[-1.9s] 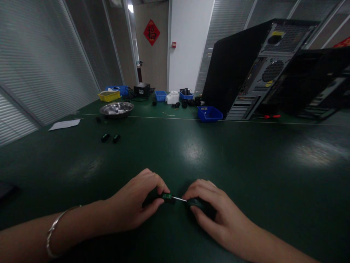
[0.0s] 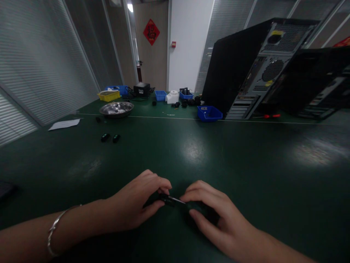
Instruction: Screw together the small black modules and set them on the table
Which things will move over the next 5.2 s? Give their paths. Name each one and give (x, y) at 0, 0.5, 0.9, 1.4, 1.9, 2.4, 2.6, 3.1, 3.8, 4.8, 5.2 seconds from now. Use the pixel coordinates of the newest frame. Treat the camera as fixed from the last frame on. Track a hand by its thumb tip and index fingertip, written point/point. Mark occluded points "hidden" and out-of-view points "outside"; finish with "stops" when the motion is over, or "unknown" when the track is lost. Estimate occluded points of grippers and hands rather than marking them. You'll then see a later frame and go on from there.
dark-handled screwdriver: (188, 205) (191, 210) (192, 203) (192, 201) (193, 199) (194, 199) (194, 196) (201, 200) (193, 224) (195, 215) (201, 207)
small black module: (168, 200) (168, 200) (170, 201) (167, 193) (165, 197) (168, 196) (168, 196) (172, 200) (174, 201) (171, 200) (170, 199)
small green circuit board: (166, 198) (167, 200) (168, 200) (166, 191) (163, 194) (159, 197) (160, 198) (166, 210) (178, 233) (179, 216) (186, 209)
left hand: (158, 203)/(171, 194) (158, 201)/(172, 189) (158, 201)/(173, 190) (160, 201)/(170, 186) (155, 197)/(173, 196) (161, 207)/(170, 187) (159, 211)/(170, 189) (160, 203)/(173, 204) (171, 231)/(180, 237) (170, 217)/(180, 218) (168, 205)/(179, 198)
right hand: (194, 211)/(181, 209) (195, 218)/(183, 218) (195, 206)/(185, 208) (196, 207)/(187, 209) (194, 202)/(186, 202) (195, 203)/(186, 203) (196, 200)/(186, 199) (195, 204)/(192, 207) (176, 243)/(182, 236) (186, 222)/(183, 222) (191, 211)/(188, 209)

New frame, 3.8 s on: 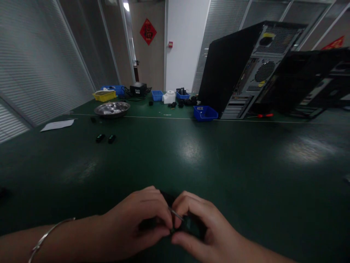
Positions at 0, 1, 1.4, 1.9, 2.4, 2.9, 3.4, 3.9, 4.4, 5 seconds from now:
dark-handled screwdriver: (186, 221) (189, 213) (194, 205) (193, 200) (192, 202) (186, 208) (185, 210) (186, 210) (185, 210) (188, 207)
small black module: (168, 200) (165, 199) (164, 198) (165, 201) (167, 205) (165, 214) (166, 216) (167, 216) (167, 217) (167, 211)
small green circuit board: (172, 231) (173, 215) (180, 208) (182, 200) (179, 202) (172, 214) (171, 216) (171, 216) (171, 216) (167, 210)
left hand: (165, 230)/(173, 235) (164, 216)/(174, 216) (163, 204)/(174, 197) (163, 191)/(176, 186) (170, 221)/(175, 200) (174, 240)/(172, 208) (177, 241)/(173, 211) (179, 244)/(173, 212) (178, 242)/(173, 212) (172, 227)/(174, 201)
right hand: (169, 241)/(176, 233) (180, 220)/(177, 219) (185, 209)/(182, 207) (183, 205)/(179, 201) (179, 209)/(177, 202) (175, 224)/(171, 213) (175, 229)/(170, 217) (174, 227)/(170, 216) (173, 226)/(169, 217) (174, 220)/(171, 211)

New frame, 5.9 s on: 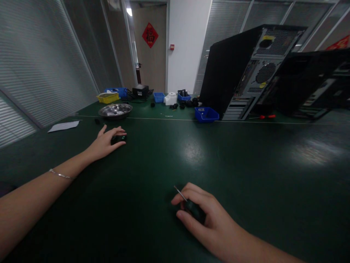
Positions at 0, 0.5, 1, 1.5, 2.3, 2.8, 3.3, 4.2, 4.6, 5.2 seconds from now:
dark-handled screwdriver: (189, 205) (190, 205) (192, 199) (187, 195) (185, 205) stops
small black module: (101, 136) (101, 135) (147, 152) (161, 196) (163, 200) stops
left hand: (127, 143)/(126, 131) (107, 136)/(104, 132) (147, 155)/(146, 149) (161, 206)/(167, 194) (163, 208)/(168, 203) (164, 210)/(168, 203) (163, 213)/(169, 206) (164, 214)/(168, 206) (167, 215)/(169, 207) (168, 212)/(169, 207)
right hand: (179, 215)/(171, 209) (179, 215)/(172, 208) (185, 201)/(179, 195) (186, 199)/(173, 191) (186, 210)/(170, 205) (187, 211)/(167, 203) (185, 211)/(167, 204) stops

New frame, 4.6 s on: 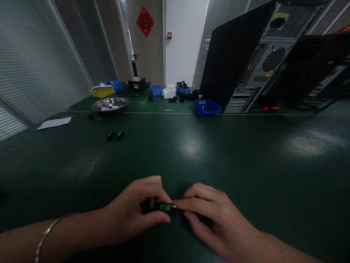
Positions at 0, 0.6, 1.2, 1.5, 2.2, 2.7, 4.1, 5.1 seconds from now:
dark-handled screwdriver: (190, 211) (189, 211) (193, 203) (193, 201) (193, 203) (192, 212) stops
left hand: (169, 220)/(171, 211) (171, 218)/(171, 211) (165, 209)/(173, 201) (153, 207)/(174, 215) (161, 213)/(165, 217) (162, 213)/(161, 219) (165, 213)/(175, 203) (168, 215)/(174, 207)
right hand: (189, 214)/(170, 210) (188, 213)/(169, 210) (190, 206)/(173, 203) (190, 204)/(175, 202) (189, 207)/(175, 205) (189, 215)/(174, 215) (190, 211)/(180, 216) (188, 209)/(175, 211)

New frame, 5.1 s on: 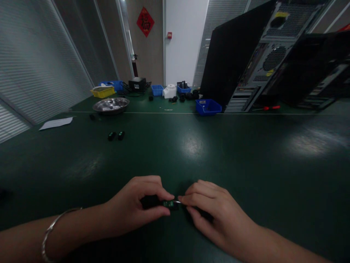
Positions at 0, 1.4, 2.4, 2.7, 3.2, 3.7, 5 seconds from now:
dark-handled screwdriver: (192, 207) (193, 205) (196, 198) (196, 200) (193, 207) (194, 207) (194, 202)
left hand: (169, 212)/(175, 205) (168, 205)/(176, 197) (156, 194)/(178, 195) (158, 202)/(174, 202) (164, 205)/(172, 203) (166, 208)/(171, 205) (164, 206)/(171, 196)
right hand: (189, 207)/(176, 208) (190, 203)/(177, 203) (192, 200)/(179, 199) (191, 203)/(178, 202) (190, 208)/(176, 210) (190, 210)/(177, 211) (192, 204)/(177, 204)

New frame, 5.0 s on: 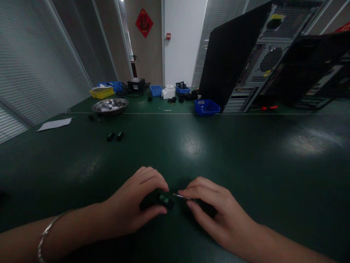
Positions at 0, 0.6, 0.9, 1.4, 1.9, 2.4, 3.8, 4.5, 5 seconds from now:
dark-handled screwdriver: (193, 201) (193, 201) (193, 202) (191, 217) (191, 216) (191, 218) (191, 221) (191, 222) (193, 214)
left hand: (163, 206)/(170, 196) (161, 201)/(167, 208) (161, 200)/(169, 204) (162, 201)/(164, 198) (163, 201)/(169, 198) (163, 197)/(173, 202) (159, 210)/(173, 211) (163, 215)/(175, 217) (165, 217)/(176, 212)
right hand: (191, 203)/(176, 203) (190, 204)/(176, 203) (189, 205)/(176, 204) (187, 219)/(173, 215) (186, 219)/(173, 213) (186, 221)/(171, 213) (185, 227)/(168, 212) (184, 225)/(168, 214) (186, 222)/(172, 210)

